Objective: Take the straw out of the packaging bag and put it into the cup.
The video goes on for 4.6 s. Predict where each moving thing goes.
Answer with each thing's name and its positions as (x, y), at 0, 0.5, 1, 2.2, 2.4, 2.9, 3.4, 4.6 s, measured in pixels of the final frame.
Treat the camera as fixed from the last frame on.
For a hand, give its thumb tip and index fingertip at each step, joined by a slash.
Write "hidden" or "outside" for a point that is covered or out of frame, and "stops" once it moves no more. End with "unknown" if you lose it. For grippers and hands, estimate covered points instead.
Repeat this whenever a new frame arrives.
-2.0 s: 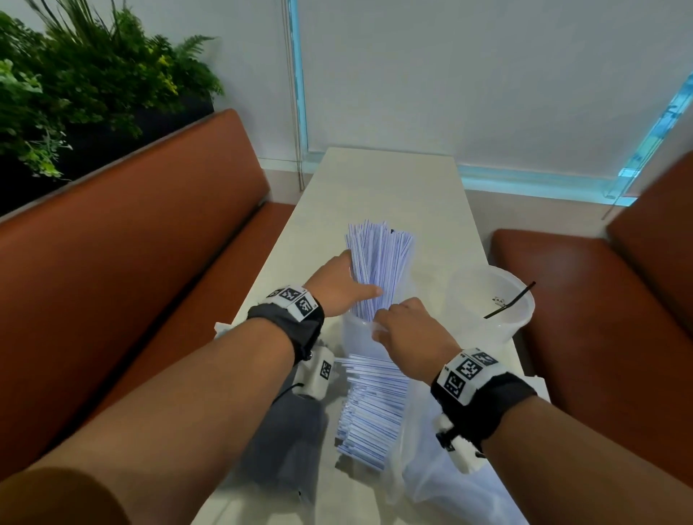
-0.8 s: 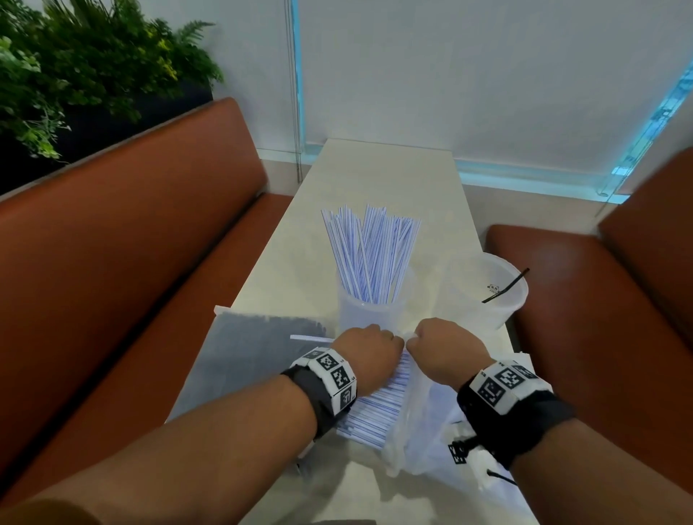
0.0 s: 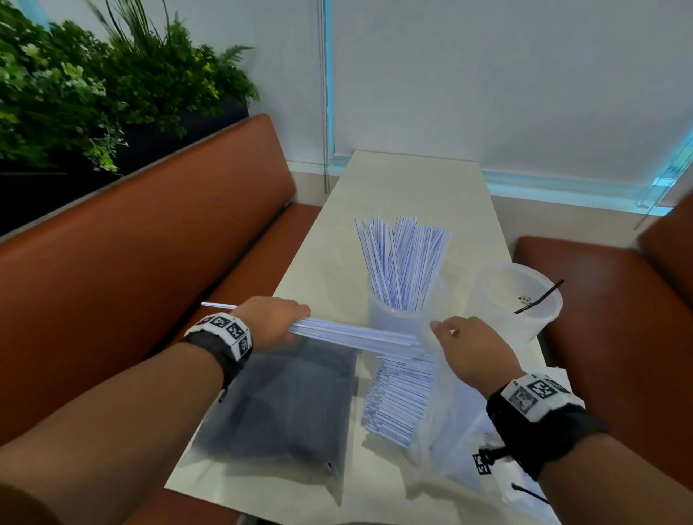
bundle of blue-striped wrapped straws: (323, 330) (375, 309) (399, 209) (363, 236) (374, 252) hidden hidden hidden
left hand: (304, 332)/(303, 324) (363, 314)/(370, 301) (427, 207)/(419, 195) (374, 224)/(370, 231) (384, 244)/(377, 246) (416, 240)/(380, 199) (412, 238)/(403, 196) (411, 368)/(414, 357)
right hand: (435, 319)/(440, 339) (465, 276)/(438, 282) (470, 267)/(429, 281) (413, 319)/(406, 322) (407, 316)/(402, 321) (402, 315)/(405, 321) (404, 319)/(401, 311) (435, 346)/(437, 333)

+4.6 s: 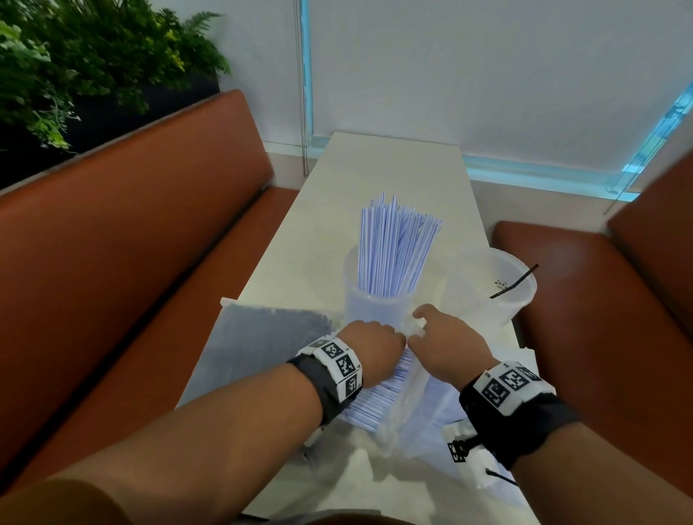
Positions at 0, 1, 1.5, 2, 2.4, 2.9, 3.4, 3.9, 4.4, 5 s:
bundle of blue-striped wrapped straws: hidden (310, 300) (344, 298) (366, 217) (360, 199) (368, 200) (352, 222) hidden hidden hidden
clear plastic bag of wrapped straws: (424, 411) (420, 405) (418, 398) stops
left hand: (388, 355)/(391, 344) (270, 301)/(276, 293) (316, 302)/(322, 292) (395, 222)/(391, 213) (395, 192)/(383, 184) (389, 188)/(386, 181) (369, 214)/(360, 220) (444, 217)/(418, 186) (447, 243)/(438, 220) (413, 226)/(401, 195)
right hand: (411, 333)/(414, 319) (433, 284)/(412, 292) (422, 266)/(401, 281) (452, 255)/(413, 271) (435, 261)/(396, 273) (369, 284)/(385, 285) (378, 306)/(389, 310) (381, 308)/(384, 301) (383, 314)/(379, 297) (383, 312)/(384, 303)

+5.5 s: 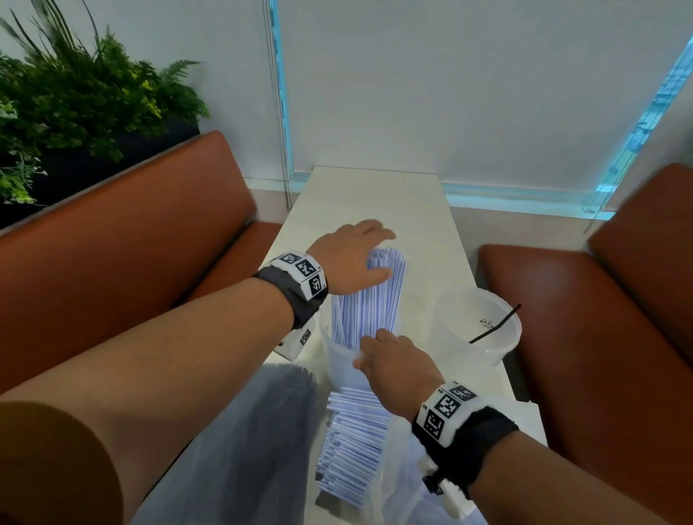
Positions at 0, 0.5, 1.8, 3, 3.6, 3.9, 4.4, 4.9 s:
bundle of blue-striped wrapped straws: hidden hidden (333, 400) (329, 269) (339, 263) (337, 256) (317, 281) hidden
clear plastic bag of wrapped straws: (401, 469) (401, 469) (411, 485) (406, 485) stops
left hand: (390, 270)/(392, 232) (351, 286)/(347, 280) (314, 394)/(314, 388) (359, 262)/(347, 255) (363, 262)/(349, 253) (348, 237)/(341, 233) (328, 265)/(318, 283) (370, 261)/(327, 208)
right hand: (361, 361)/(367, 354) (381, 367)/(406, 367) (403, 386)/(391, 382) (439, 320)/(395, 339) (356, 347)/(361, 338) (346, 346)/(367, 343) (360, 359)/(368, 359) (360, 357)/(369, 355)

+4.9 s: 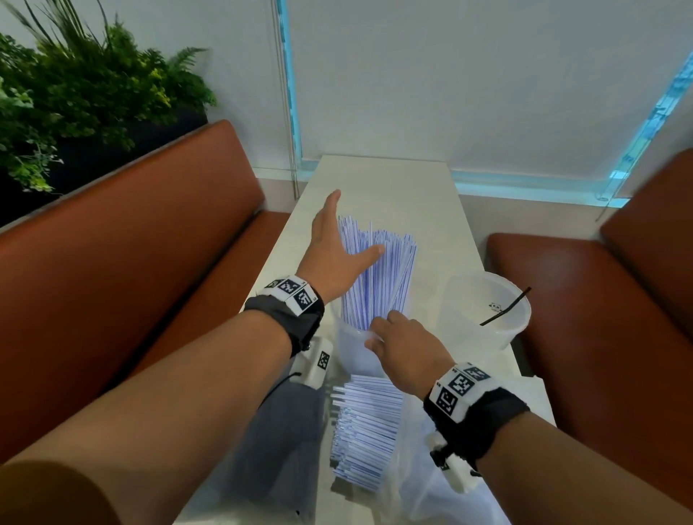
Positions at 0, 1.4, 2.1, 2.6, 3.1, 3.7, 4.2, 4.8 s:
bundle of blue-striped wrapped straws: hidden hidden hidden hidden hidden (299, 362) (350, 349) (359, 248)
clear plastic bag of wrapped straws: (414, 455) (414, 455) (414, 455) (424, 468) (425, 453) (410, 454) (413, 446) (413, 446)
left hand: (381, 243)/(338, 191) (388, 250)/(389, 226) (385, 256)/(375, 248) (401, 421)/(393, 395) (378, 393)/(381, 381) (272, 367)/(275, 359) (360, 355)/(362, 344) (389, 248)/(374, 242)
right hand: (370, 338)/(379, 337) (370, 339)/(378, 339) (401, 352)/(426, 354) (406, 375)/(418, 385) (416, 370)/(411, 354) (406, 332)/(410, 363) (415, 315)/(393, 335) (424, 299)/(380, 312)

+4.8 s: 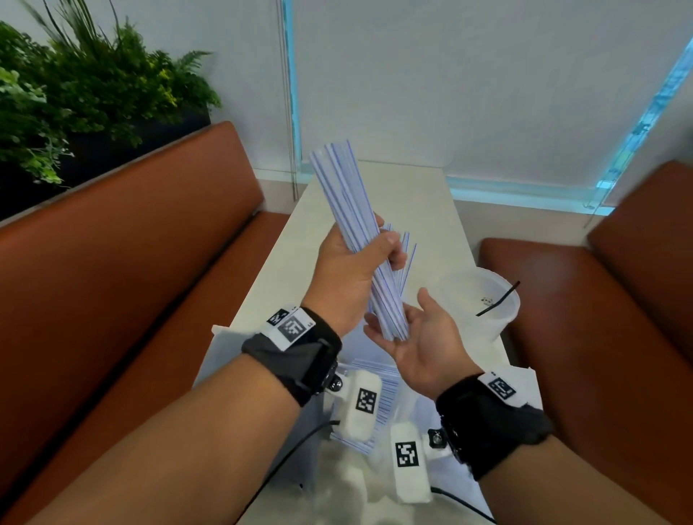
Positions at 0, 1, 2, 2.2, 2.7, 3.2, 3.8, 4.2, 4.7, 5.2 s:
bundle of blue-striped wrapped straws: (363, 238) (329, 230) hidden hidden hidden hidden hidden hidden hidden hidden
clear plastic bag of wrapped straws: (416, 417) (416, 417) (416, 417) (416, 417) (416, 417) (416, 417) (416, 417) (413, 435) (413, 431) (412, 425)
left hand: (392, 236)/(378, 230) (343, 219)/(342, 223) (388, 236)/(368, 209) (399, 254)/(382, 221) (434, 275)/(418, 222) (386, 248)/(386, 214) (404, 239)/(393, 196) (390, 357)/(382, 360) (384, 388)/(385, 383) (329, 360)/(327, 354)
right hand: (421, 288)/(380, 301) (371, 326)/(377, 327) (370, 327)/(378, 327) (370, 326)/(378, 328) (376, 328)/(373, 329) (371, 325)/(377, 326) (394, 319)/(398, 315) (405, 368)/(418, 376) (418, 363)/(424, 376) (411, 352)/(407, 340)

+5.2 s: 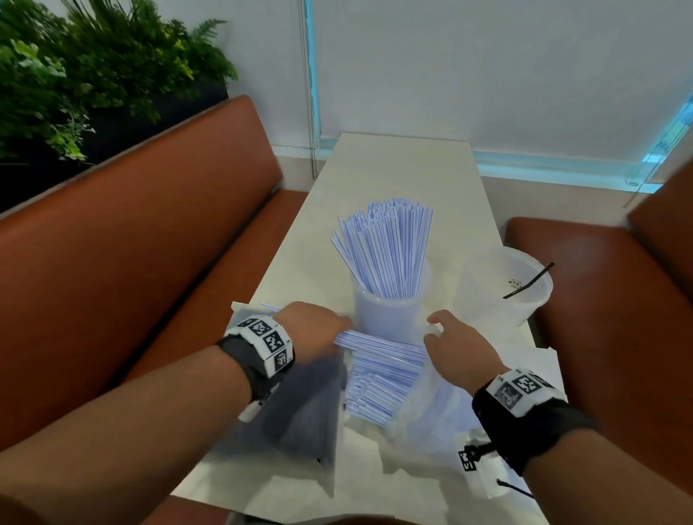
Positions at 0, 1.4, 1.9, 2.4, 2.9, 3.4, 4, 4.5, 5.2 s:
bundle of blue-striped wrapped straws: (357, 343) (373, 212) (372, 213) (354, 232) hidden hidden hidden hidden hidden
left hand: (347, 340)/(346, 333) (396, 195)/(391, 197) (390, 185)/(380, 174) (365, 210)/(362, 220) (397, 212)/(346, 161) (413, 241)/(398, 186) (431, 227)/(423, 204) (421, 239)/(411, 197) (406, 379)/(407, 365)
right hand: (432, 334)/(428, 321) (446, 269)/(409, 279) (387, 284)/(402, 295) (393, 305)/(398, 306) (392, 305)/(398, 304) (393, 304)/(397, 302) (391, 305)/(397, 305) (391, 306)/(396, 303) (428, 351)/(437, 358)

